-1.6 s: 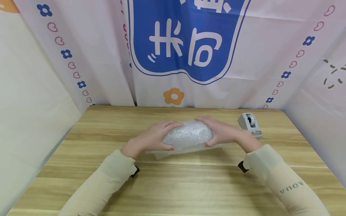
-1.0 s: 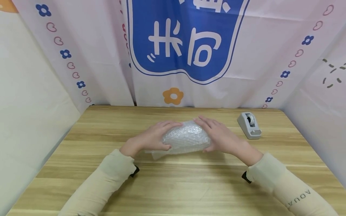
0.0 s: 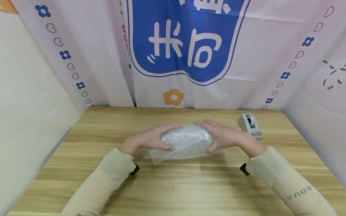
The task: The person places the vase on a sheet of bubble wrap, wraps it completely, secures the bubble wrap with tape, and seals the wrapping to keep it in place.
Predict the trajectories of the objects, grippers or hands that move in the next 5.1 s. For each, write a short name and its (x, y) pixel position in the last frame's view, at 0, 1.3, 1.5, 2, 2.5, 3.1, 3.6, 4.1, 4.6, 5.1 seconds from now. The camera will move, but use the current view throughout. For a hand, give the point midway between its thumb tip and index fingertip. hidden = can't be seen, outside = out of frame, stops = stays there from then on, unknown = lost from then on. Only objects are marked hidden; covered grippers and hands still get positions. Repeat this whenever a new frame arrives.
bubble-wrapped vase: (185, 143) (185, 139) (184, 140) (184, 139) (185, 137) (184, 136) (183, 136) stops
right hand: (196, 137) (195, 133) (194, 134) (193, 134) (194, 131) (196, 128) (195, 126) (195, 124) (195, 124) (198, 123)

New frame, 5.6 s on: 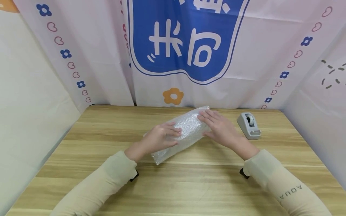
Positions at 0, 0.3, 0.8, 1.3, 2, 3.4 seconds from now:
right hand: (196, 126) (195, 124) (194, 122) (198, 121) (219, 106) (251, 125)

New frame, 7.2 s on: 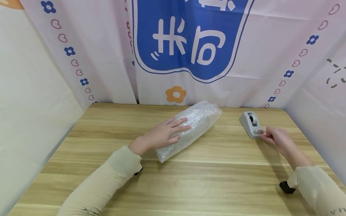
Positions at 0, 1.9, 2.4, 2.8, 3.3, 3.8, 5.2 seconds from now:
strip of clear tape: (261, 131) hidden hidden hidden (261, 139) (236, 127) (193, 125)

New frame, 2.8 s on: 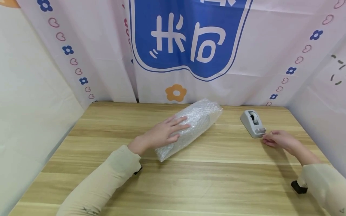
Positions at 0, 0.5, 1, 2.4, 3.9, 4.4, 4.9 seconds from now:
strip of clear tape: hidden (262, 138) (236, 126) (193, 124) (198, 124) (196, 126) (195, 124)

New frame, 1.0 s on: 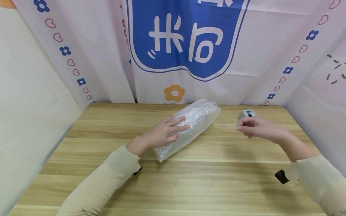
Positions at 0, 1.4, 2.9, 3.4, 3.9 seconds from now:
strip of clear tape: (235, 125) (192, 124) (197, 124) (194, 126) (193, 124)
right hand: (233, 130) (189, 126) (196, 133) (192, 129) (190, 128)

